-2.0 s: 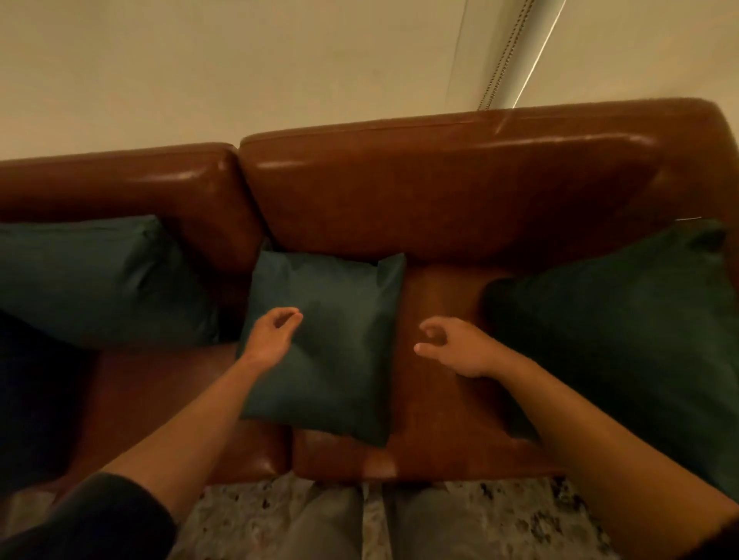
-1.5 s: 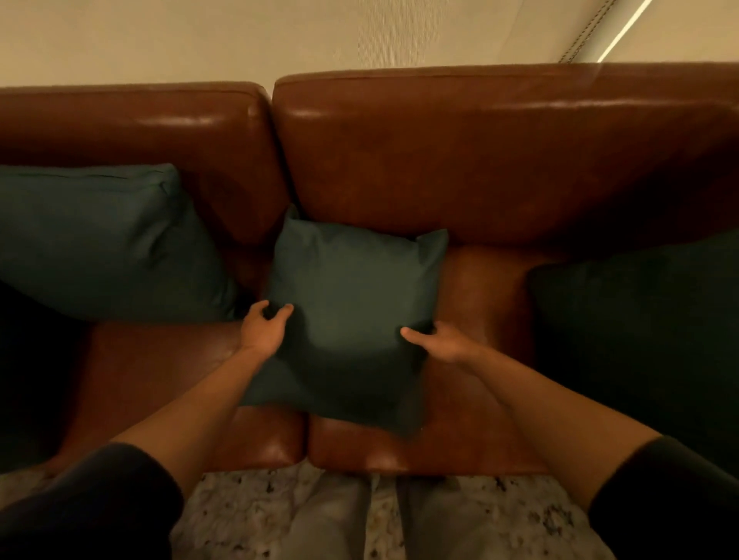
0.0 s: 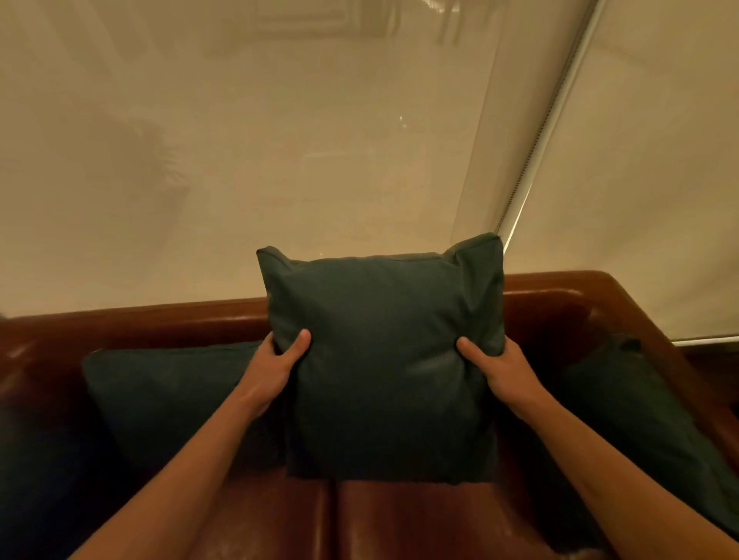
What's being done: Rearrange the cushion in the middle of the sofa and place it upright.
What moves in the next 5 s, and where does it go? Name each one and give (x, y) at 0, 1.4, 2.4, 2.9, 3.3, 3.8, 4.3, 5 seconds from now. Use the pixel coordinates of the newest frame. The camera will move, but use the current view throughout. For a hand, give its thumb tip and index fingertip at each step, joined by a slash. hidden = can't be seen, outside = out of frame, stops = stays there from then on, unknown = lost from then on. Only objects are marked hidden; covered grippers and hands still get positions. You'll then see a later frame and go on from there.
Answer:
dark teal cushion: (387, 364) (437, 357) (429, 363) (417, 368) stops
left hand: (311, 327)/(304, 325) (378, 302)/(389, 324) (359, 322)/(363, 339) (350, 330)/(347, 349) (354, 349)/(349, 359) (368, 375)/(368, 374) (374, 380)/(373, 376) (514, 388)/(510, 386)
right hand: (460, 341)/(462, 327) (494, 317)/(492, 316) (472, 321)/(472, 325) (463, 324)/(463, 330) (482, 333)/(480, 338) (524, 363)/(520, 357) (514, 382)/(510, 371) (639, 388)/(674, 366)

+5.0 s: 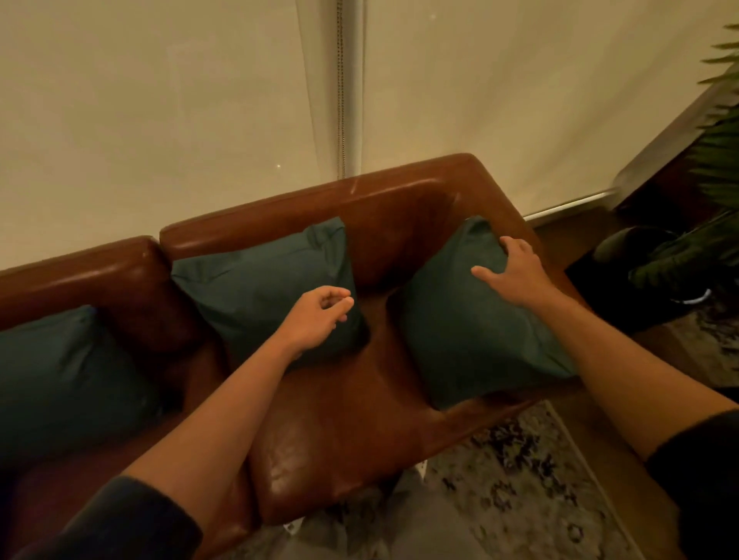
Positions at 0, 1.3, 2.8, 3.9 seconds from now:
dark teal cushion: (476, 318) (474, 324) (460, 320) (463, 349)
left hand: (350, 300)/(351, 297) (420, 242)/(414, 255) (447, 240)/(400, 208) (454, 268)/(442, 258)
right hand: (473, 270)/(505, 242) (511, 305)/(517, 277) (505, 305)/(495, 292) (504, 345)/(511, 325)

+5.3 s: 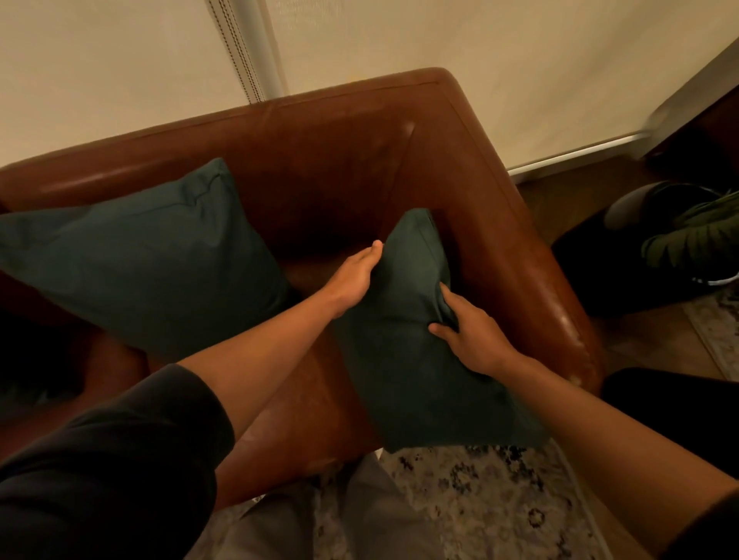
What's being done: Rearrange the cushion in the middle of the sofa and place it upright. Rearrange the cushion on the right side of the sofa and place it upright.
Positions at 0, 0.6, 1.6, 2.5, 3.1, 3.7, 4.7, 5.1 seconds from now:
dark teal cushion: (150, 268) (150, 268) (150, 268) (150, 268) (143, 272) (90, 284) (61, 345) (45, 315)
dark teal cushion: (418, 346) (418, 345) (419, 342) (376, 356) stops
left hand: (379, 241)/(382, 245) (427, 227)/(404, 214) (420, 214)/(414, 215) (71, 249)/(66, 244) (24, 254)/outside outside outside outside
right hand: (429, 326)/(437, 280) (468, 349)/(482, 342) (522, 419)/(527, 416) (325, 253)/(329, 236) (166, 224)/(243, 189) (148, 222)/(159, 208) (24, 267)/(34, 259) (32, 216)/(37, 203)

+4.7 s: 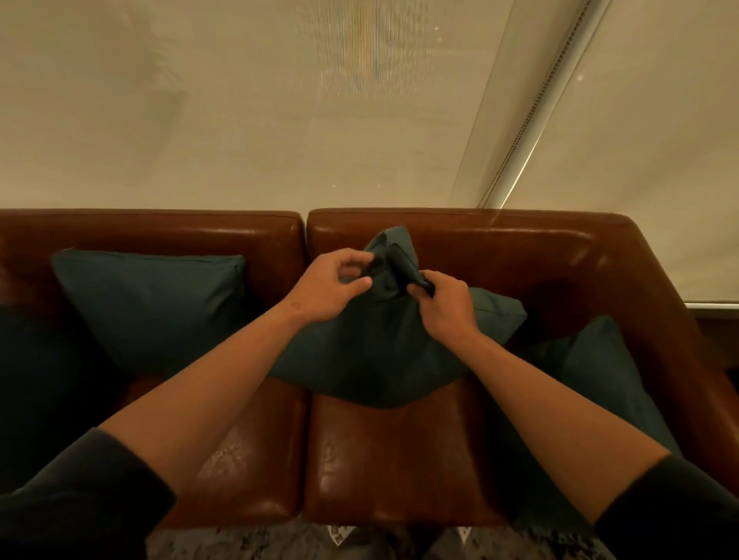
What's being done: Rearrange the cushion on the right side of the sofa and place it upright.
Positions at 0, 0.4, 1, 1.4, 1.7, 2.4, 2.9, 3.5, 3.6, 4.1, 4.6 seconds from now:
dark teal cushion: (383, 335) (390, 313) (379, 294) (349, 293) (366, 321) (408, 318) (359, 310) (386, 328) (386, 332) (393, 354) (390, 358)
left hand: (371, 282)/(372, 257) (294, 331)/(274, 306) (303, 237)/(304, 243) (369, 236)/(351, 235) (338, 248)/(334, 231) (297, 298)/(293, 273) (371, 266)/(362, 254) (274, 291)/(252, 287) (264, 291)/(235, 300) (299, 310)/(297, 307) (329, 298)/(309, 295)
right hand: (412, 283)/(409, 279) (455, 260)/(453, 253) (475, 274)/(512, 249) (344, 310)/(388, 220) (390, 287)/(399, 268) (475, 285)/(485, 268) (379, 306)/(425, 222) (424, 293)/(433, 266) (431, 301)/(438, 275) (458, 308)/(464, 297) (459, 312)/(460, 305)

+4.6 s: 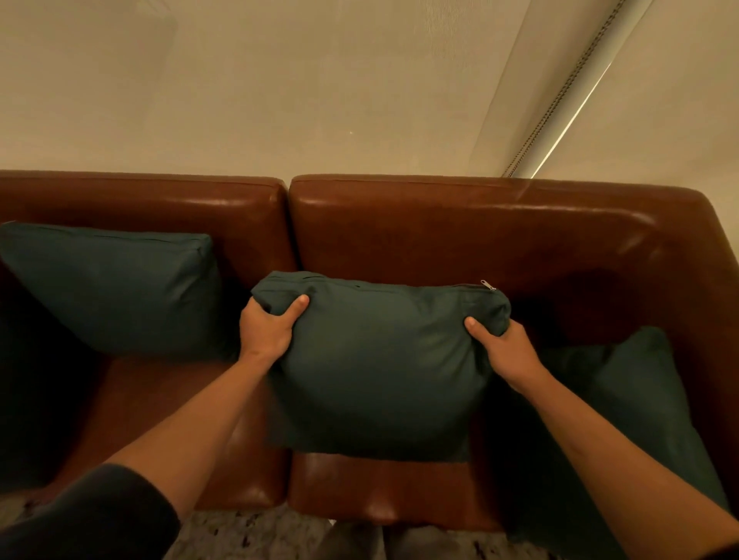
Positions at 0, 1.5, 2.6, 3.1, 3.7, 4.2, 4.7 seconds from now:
dark teal cushion: (379, 367) (385, 311) (372, 308) stops
left hand: (305, 296)/(283, 289) (313, 255)/(300, 256) (281, 247)/(283, 252) (281, 251)/(281, 253) (324, 302)/(298, 285) (322, 300)/(310, 293) (324, 292)/(306, 285)
right hand: (465, 320)/(469, 308) (461, 268)/(462, 261) (455, 254)/(457, 261) (460, 257)/(467, 249) (416, 313)/(444, 302) (414, 307)/(429, 299) (412, 302)/(430, 294)

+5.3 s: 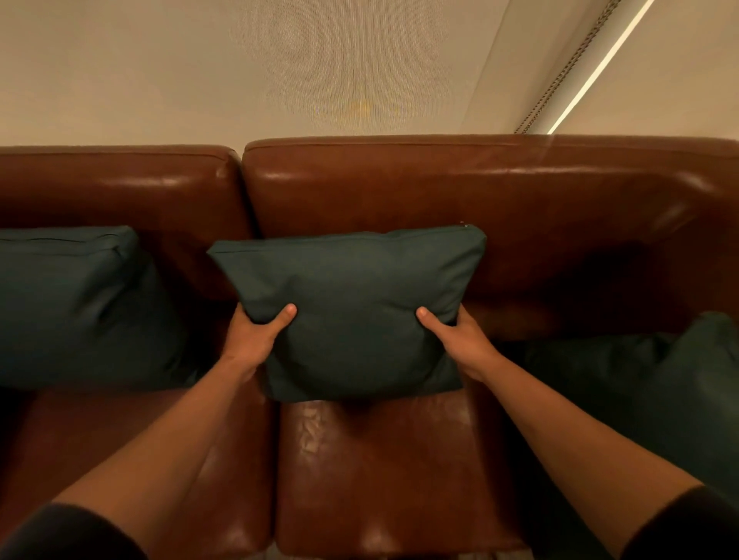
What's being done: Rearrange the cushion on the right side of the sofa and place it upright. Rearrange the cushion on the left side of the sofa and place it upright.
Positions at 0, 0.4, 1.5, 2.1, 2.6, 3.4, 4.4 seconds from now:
left hand: (294, 304)/(271, 294) (291, 309)/(272, 297) (231, 335)/(223, 318) outside outside outside outside
right hand: (415, 309)/(432, 293) (417, 308)/(434, 291) (399, 330)/(410, 299) (125, 468)/(185, 392) (3, 478)/(72, 414) outside/(95, 284) (38, 324)/(135, 269)

